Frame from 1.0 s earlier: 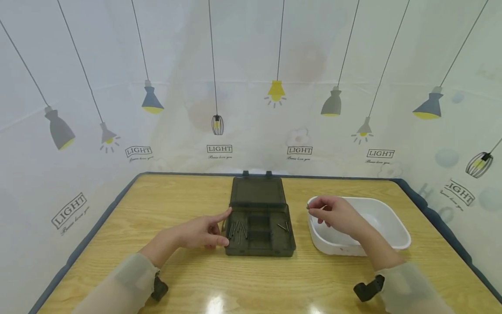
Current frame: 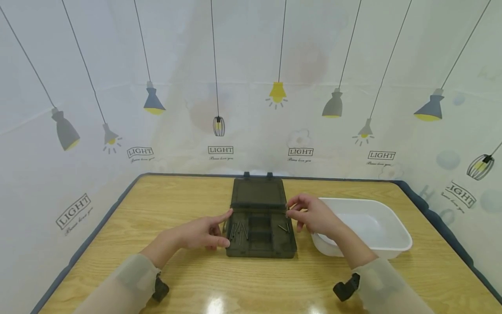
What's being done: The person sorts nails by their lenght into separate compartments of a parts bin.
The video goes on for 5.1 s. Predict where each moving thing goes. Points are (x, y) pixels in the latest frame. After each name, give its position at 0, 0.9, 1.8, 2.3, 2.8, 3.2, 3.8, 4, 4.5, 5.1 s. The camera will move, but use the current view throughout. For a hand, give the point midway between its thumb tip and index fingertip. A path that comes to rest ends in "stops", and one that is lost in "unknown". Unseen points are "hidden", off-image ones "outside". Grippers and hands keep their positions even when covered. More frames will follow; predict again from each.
metal nail: (288, 210) (287, 227) stops
metal nail: (319, 216) (319, 216) (319, 216) (321, 220) (323, 226) (324, 227) (320, 209) (313, 207) (297, 207) (287, 209)
right hand: (285, 208) (307, 202) (317, 218) (319, 221) (322, 225) (322, 224) (314, 208) (307, 207) (292, 206) (285, 207)

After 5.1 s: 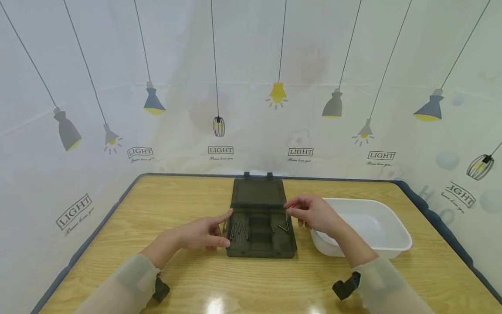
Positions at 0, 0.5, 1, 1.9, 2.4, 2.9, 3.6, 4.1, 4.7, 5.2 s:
metal nail: (287, 209) (286, 210) (272, 229) stops
left hand: (233, 222) (233, 222) (233, 222) (230, 210) (232, 193) (236, 191) (233, 196) (233, 191) (232, 184) (231, 182)
right hand: (285, 208) (284, 208) (286, 209) (290, 204) (283, 193) (284, 196) (285, 197) (285, 193) (284, 186) (285, 182)

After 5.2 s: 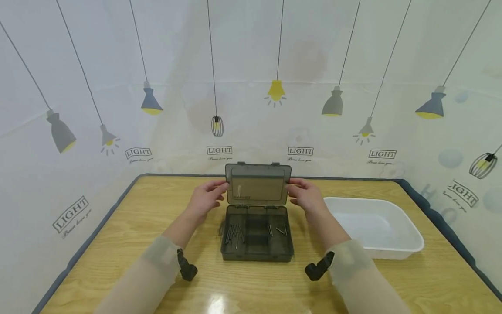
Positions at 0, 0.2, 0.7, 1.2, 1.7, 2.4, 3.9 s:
left hand: (230, 182) (229, 183) (228, 195) (228, 213) (228, 221) (231, 235) (247, 242)
right hand: (285, 182) (286, 183) (287, 197) (289, 216) (289, 226) (287, 239) (266, 245)

